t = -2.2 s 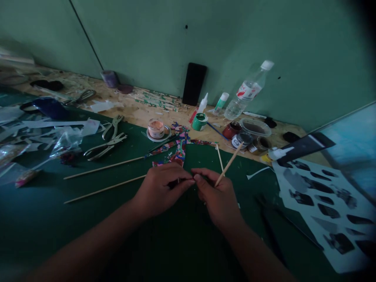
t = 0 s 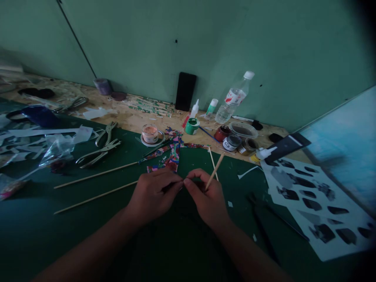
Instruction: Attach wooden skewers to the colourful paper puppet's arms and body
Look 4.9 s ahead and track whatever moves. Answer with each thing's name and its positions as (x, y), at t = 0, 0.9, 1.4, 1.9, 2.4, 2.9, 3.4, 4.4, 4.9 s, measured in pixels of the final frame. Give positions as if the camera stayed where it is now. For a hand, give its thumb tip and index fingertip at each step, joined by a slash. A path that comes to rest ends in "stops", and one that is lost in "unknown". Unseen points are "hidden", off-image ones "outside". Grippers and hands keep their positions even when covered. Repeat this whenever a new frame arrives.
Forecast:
wooden skewer: (213, 174) (207, 177) (208, 178) (219, 177) (217, 175) (209, 188) (208, 181) (213, 172) (190, 191)
left hand: (181, 183)/(184, 184) (186, 188)/(186, 182) (186, 184)/(182, 183) (186, 183)/(183, 183) (182, 179)/(181, 186) (184, 180)/(181, 187) (183, 184)/(179, 190) (181, 176)/(179, 181) (183, 186)/(180, 189)
right hand: (185, 180)/(187, 183) (188, 182)/(188, 184) (188, 179)/(188, 180) (186, 183)/(187, 182) (184, 182)/(185, 182) (187, 183)/(185, 185) (182, 186)/(180, 174) (186, 179)/(185, 182) (184, 185)/(180, 186)

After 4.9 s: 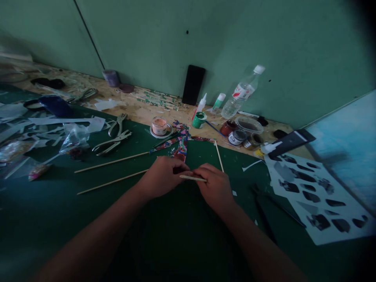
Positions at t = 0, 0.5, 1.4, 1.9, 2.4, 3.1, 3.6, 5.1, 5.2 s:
wooden skewer: (199, 179) (198, 180) (206, 189) (216, 162) (210, 165) (220, 165) (214, 165) (200, 175) (199, 176)
left hand: (193, 174)/(190, 177) (190, 179)/(184, 182) (192, 172)/(188, 180) (176, 178)/(176, 176) (180, 179)/(180, 178) (177, 175)/(170, 186) (186, 174)/(180, 184) (186, 169)/(185, 171) (187, 169)/(185, 173)
right hand: (193, 174)/(189, 175) (189, 178)/(187, 181) (190, 177)/(187, 171) (188, 175)/(188, 172) (188, 173)/(188, 171) (198, 164)/(198, 166) (196, 167)/(193, 169) (193, 175)/(189, 170) (194, 175)/(189, 170)

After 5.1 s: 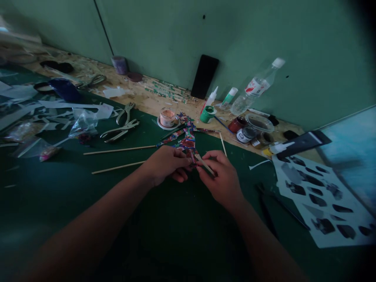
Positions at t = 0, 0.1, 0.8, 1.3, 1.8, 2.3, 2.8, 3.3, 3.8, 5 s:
wooden skewer: (208, 168) (207, 169) (196, 183) (198, 178) (201, 157) (174, 169) (165, 169) (163, 164) (150, 152) (164, 170)
left hand: (193, 161)/(192, 164) (195, 162)/(193, 165) (197, 170)/(194, 166) (194, 164)/(193, 161) (195, 163)/(186, 170) (186, 135)/(179, 149) (191, 137)/(178, 152) (180, 131)/(170, 144) (154, 120)/(147, 133) (197, 149)/(194, 151)
right hand: (201, 168)/(197, 163) (201, 168)/(197, 163) (201, 171)/(195, 169) (201, 171)/(193, 166) (201, 163)/(196, 160) (214, 147)/(211, 145) (214, 123)/(213, 126) (210, 124)/(211, 122) (210, 124)/(213, 120) (206, 146)/(220, 153)

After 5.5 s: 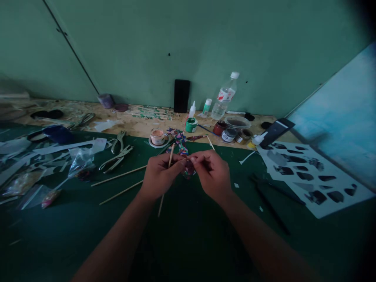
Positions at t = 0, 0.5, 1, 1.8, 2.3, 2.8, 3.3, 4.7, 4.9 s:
wooden skewer: (166, 180) (161, 191) (159, 189) (155, 192) (158, 191) (160, 195) (160, 192) (168, 199) (175, 200)
left hand: (187, 162)/(186, 165) (189, 165)/(184, 171) (186, 167)/(181, 173) (186, 167)/(177, 175) (186, 166)/(179, 175) (187, 166)/(179, 175) (186, 168)/(181, 174) (187, 158)/(187, 174) (195, 163)/(192, 177)
right hand: (193, 162)/(196, 162) (195, 169)/(185, 165) (192, 171)/(183, 168) (191, 173)/(184, 170) (191, 171)/(186, 167) (190, 172)/(187, 168) (191, 173)/(186, 169) (195, 168)/(192, 171) (197, 166)/(196, 175)

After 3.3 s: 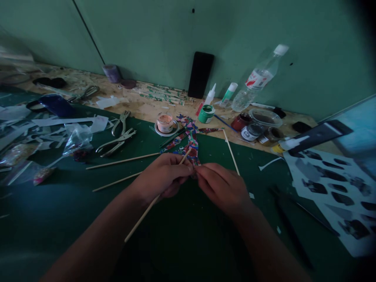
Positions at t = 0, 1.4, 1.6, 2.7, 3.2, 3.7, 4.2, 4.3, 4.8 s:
wooden skewer: (159, 196) (168, 203) (176, 206) (169, 188) (169, 179) (174, 177) (168, 184) (168, 185) (160, 190)
left hand: (196, 168)/(188, 176) (198, 155)/(195, 176) (208, 164)/(202, 181) (199, 183)/(180, 185) (194, 144)/(191, 148) (198, 154)/(196, 159) (201, 153)/(193, 160) (201, 153)/(192, 160) (198, 153)/(187, 163)
right hand: (200, 175)/(195, 169) (206, 169)/(202, 172) (209, 167)/(206, 177) (190, 108)/(190, 112) (202, 145)/(201, 147) (203, 156)/(199, 159) (205, 158)/(196, 153) (204, 160)/(196, 154) (205, 163)/(196, 156)

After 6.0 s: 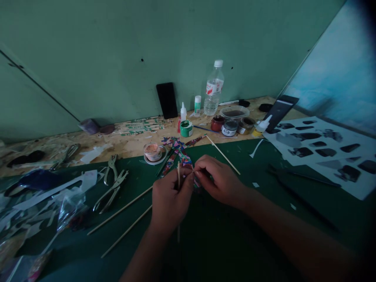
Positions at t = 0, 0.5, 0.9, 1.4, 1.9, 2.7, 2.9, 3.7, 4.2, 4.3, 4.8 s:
wooden skewer: (179, 194) (177, 206) (179, 208) (178, 193) (194, 175) (189, 175) (193, 175) hidden hidden hidden hidden
left hand: (192, 174)/(195, 178) (194, 174)/(192, 180) (193, 172)/(192, 177) (190, 174)/(195, 178) (193, 181)/(195, 186) (194, 181)/(195, 175) (193, 181)/(195, 178) (187, 178)/(188, 176) (180, 180)/(179, 187) (181, 181)/(181, 190) (194, 187)/(192, 194)
right hand: (197, 174)/(195, 175) (197, 175)/(194, 176) (197, 174)/(194, 174) (200, 169)/(199, 173) (199, 171)/(199, 177) (198, 172)/(198, 176) (198, 175)/(198, 177) (200, 179)/(196, 174) (200, 186)/(194, 184) (198, 182)/(193, 180) (198, 175)/(189, 175)

